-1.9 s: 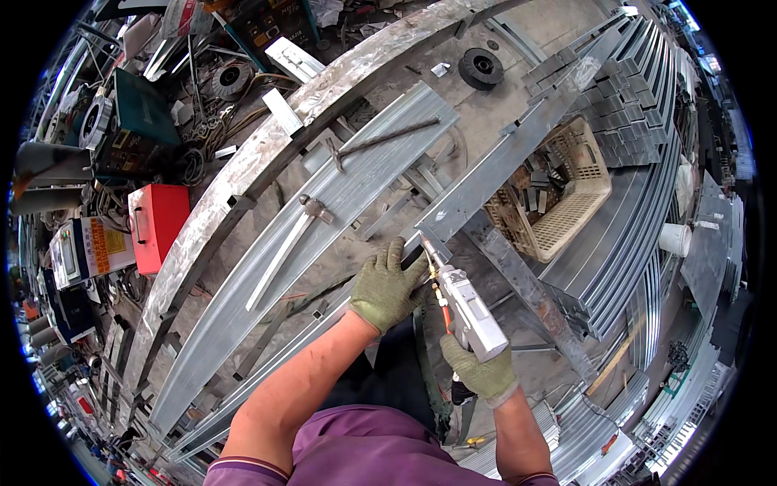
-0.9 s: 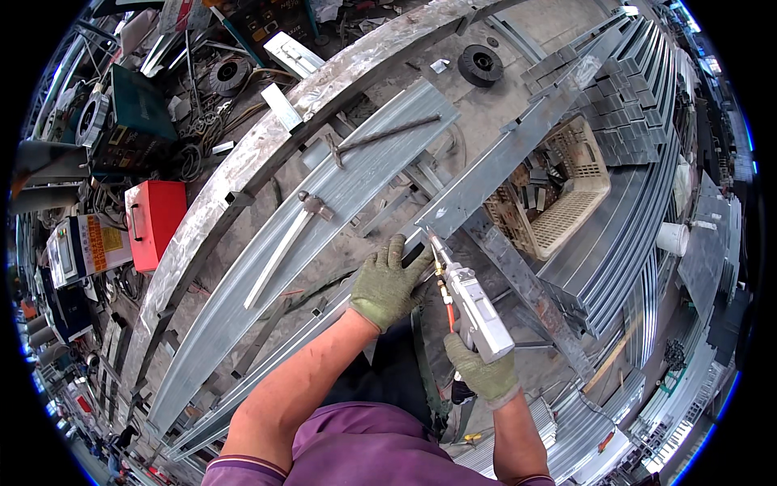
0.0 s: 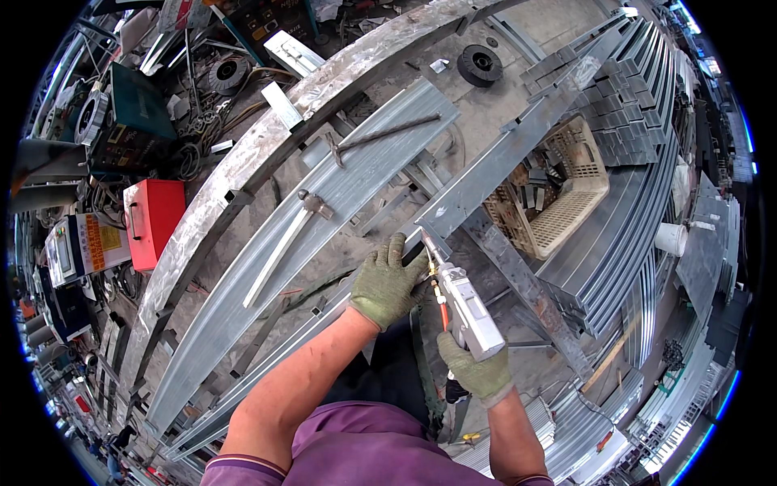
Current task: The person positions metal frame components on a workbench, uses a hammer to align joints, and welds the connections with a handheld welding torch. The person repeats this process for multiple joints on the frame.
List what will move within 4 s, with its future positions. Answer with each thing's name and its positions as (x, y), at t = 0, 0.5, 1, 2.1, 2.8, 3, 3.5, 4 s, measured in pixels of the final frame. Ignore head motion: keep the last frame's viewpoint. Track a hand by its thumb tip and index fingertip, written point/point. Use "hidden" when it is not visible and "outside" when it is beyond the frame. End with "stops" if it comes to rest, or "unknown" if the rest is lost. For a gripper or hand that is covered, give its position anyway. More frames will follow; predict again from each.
handheld welding torch: (467, 309) (467, 308) (468, 309) (474, 309) (513, 309) (507, 309) (488, 309) (495, 306)
left hand: (423, 287)/(427, 249) (422, 285)/(427, 250) (422, 286)/(426, 249) (424, 289)/(427, 253) (395, 313)/(390, 285) (389, 321)/(380, 290) (372, 313)/(362, 300) (366, 315)/(354, 301)
right hand: (442, 339)/(449, 324) (443, 338)/(451, 321) (445, 338)/(450, 335) (449, 342)/(456, 332) (483, 341)/(491, 328) (480, 339)/(488, 324) (466, 338)/(471, 326) (470, 337)/(473, 324)

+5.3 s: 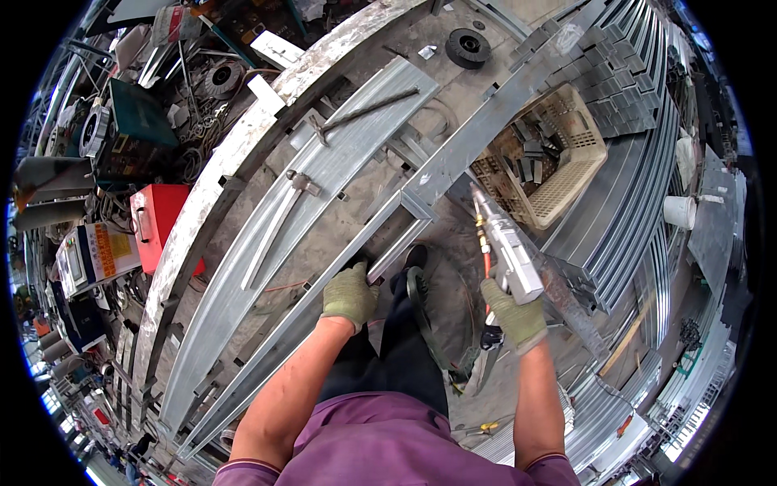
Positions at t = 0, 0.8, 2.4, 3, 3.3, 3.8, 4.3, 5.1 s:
handheld welding torch: (507, 252) (546, 200) stops
ball-peen hammer with metal handle: (274, 226) (274, 226) (413, 254) (476, 250) (467, 251) (460, 260) (459, 282) (442, 303)
left hand: (378, 282)/(362, 268) (375, 285)/(360, 274) (373, 326)/(360, 311) (365, 295)/(361, 272) (366, 294)/(361, 275) (368, 289)/(355, 278) (366, 292)/(356, 282) (360, 287)/(343, 278)
right hand: (484, 285)/(491, 274) (524, 206)/(528, 204) (401, 269)/(409, 258) (453, 251)/(455, 254) (452, 242)/(460, 251) (449, 245)/(446, 261) (459, 252)/(445, 273) (449, 265)/(433, 287)

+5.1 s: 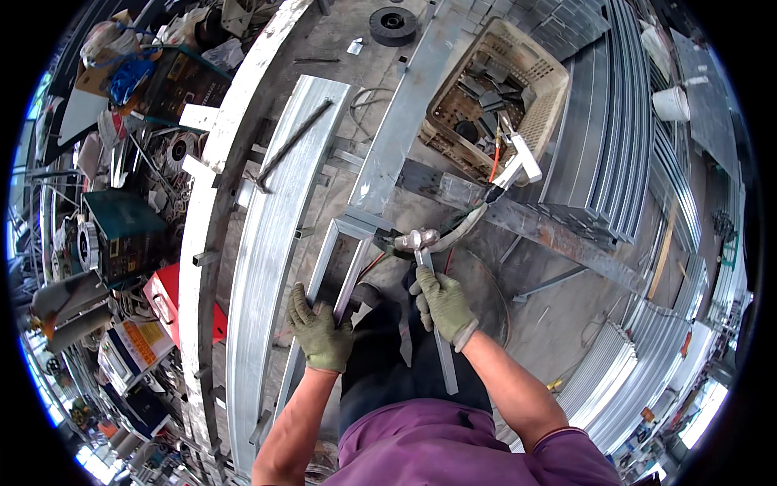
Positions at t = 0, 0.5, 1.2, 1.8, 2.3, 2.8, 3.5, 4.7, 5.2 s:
handheld welding torch: (521, 156) (521, 156) (521, 156) (521, 156) (521, 156) (521, 156) (521, 156) (531, 158) (737, 168)
ball-peen hammer with metal handle: (432, 304) (419, 315) (437, 295) (437, 280) (415, 186) (319, 166) (302, 172) stops
left hand: (347, 312)/(328, 310) (348, 311)/(328, 305) (355, 313)/(338, 309) (364, 313)/(347, 307) (365, 315)/(348, 307) (361, 319)/(345, 311) (345, 324)/(329, 321) (351, 322)/(337, 314) (362, 308)/(346, 299)
right hand: (421, 267)/(415, 293) (404, 282)/(398, 309) (425, 273)/(423, 294) (433, 250)/(428, 279) (409, 193)/(408, 174) (316, 191)/(308, 188) (386, 267)/(378, 235) (500, 175)/(507, 179) (700, 185)/(699, 171)

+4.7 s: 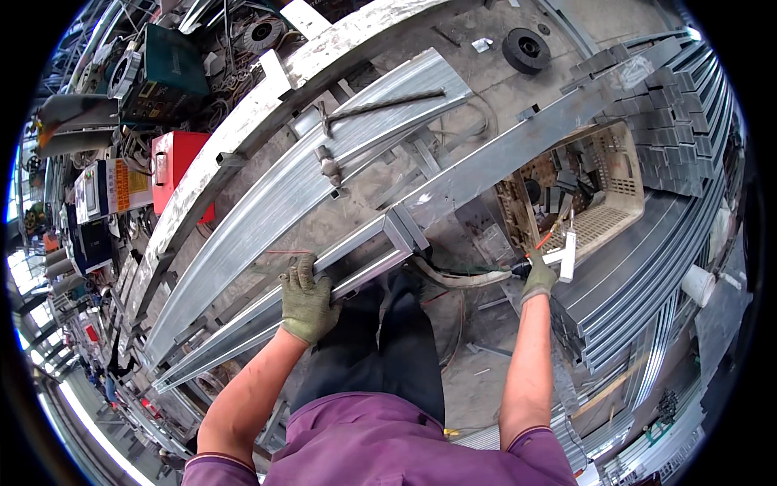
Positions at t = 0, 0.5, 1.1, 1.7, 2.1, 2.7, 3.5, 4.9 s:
handheld welding torch: (567, 253) (705, 398) (633, 237) (518, 254) (509, 247) (507, 244) (509, 245) (517, 254)
left hand: (335, 298)/(328, 285) (352, 291)/(343, 275) (344, 288)/(334, 272) stops
right hand: (534, 248)/(536, 254) (672, 389)/(680, 377) (613, 301)/(614, 272) (521, 297)/(512, 271) (516, 292)/(503, 265) (514, 288)/(501, 265) (518, 290)/(515, 265) (525, 295)/(523, 275)

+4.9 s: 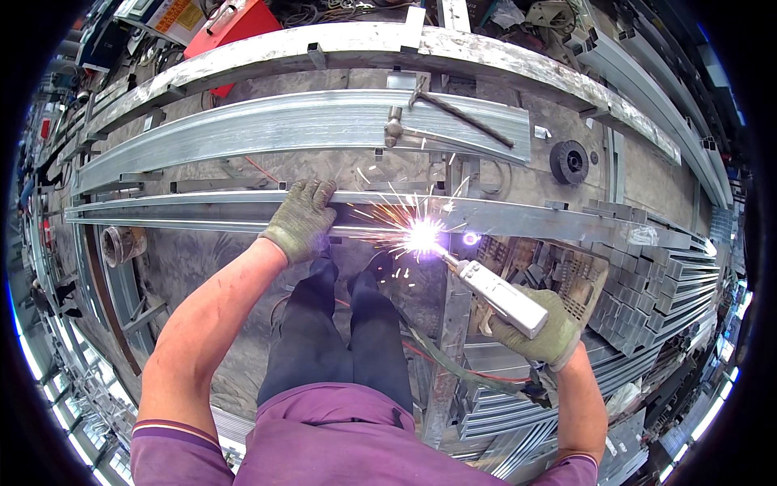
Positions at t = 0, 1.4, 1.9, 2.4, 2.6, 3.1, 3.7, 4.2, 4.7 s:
handheld welding torch: (498, 294) (481, 316) (478, 315) (476, 315) (474, 314) (471, 325) (414, 376) (394, 347) (322, 257)
ball-peen hammer with metal handle: (446, 137) (446, 137) (446, 137) (446, 137) (446, 137) (446, 137) (449, 146) (320, 132) (142, 210)
left hand: (323, 233)/(324, 217) (319, 237)/(323, 217) (321, 238)/(324, 218) (319, 238)/(325, 216) (322, 238)/(326, 216) (329, 239)/(331, 218) (416, 159)/(421, 138) (328, 142)/(332, 135) (161, 256)/(158, 254)
right hand: (495, 326)/(501, 310) (470, 346)/(475, 335) (466, 341)/(474, 330) (465, 339)/(474, 329) (462, 340)/(475, 330) (449, 344)/(458, 340) (387, 358)/(402, 356) (344, 314)/(359, 309) (291, 264)/(302, 254)

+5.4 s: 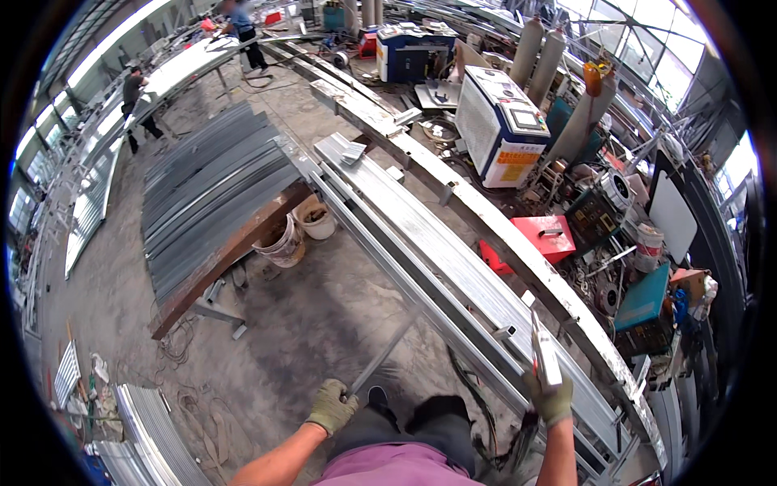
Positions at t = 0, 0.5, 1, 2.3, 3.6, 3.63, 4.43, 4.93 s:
handheld welding torch: (545, 358) (471, 227) (458, 223) hidden (372, 174) (372, 174) (372, 174) hidden
ball-peen hammer with metal handle: (376, 362) (332, 305) (375, 249) (418, 225) (354, 169) (354, 169) (354, 169) (409, 211)
short metal channel piece: (353, 152) (353, 152) (353, 152) (353, 152) (314, 170) (314, 172) (319, 181) (321, 183)
left hand: (355, 400)/(346, 393) (311, 357)/(301, 352) (342, 279)/(335, 272) (305, 226)/(303, 223) (303, 232)/(301, 231) (303, 232)/(301, 231) (325, 186)/(317, 179) (324, 189)/(319, 185)
right hand: (526, 375)/(535, 371) (458, 254)/(473, 260) (458, 269)/(474, 266) (412, 227)/(422, 221) (328, 167)/(321, 167) (328, 170)/(321, 170) (332, 184)/(326, 184) (409, 221)/(421, 213)

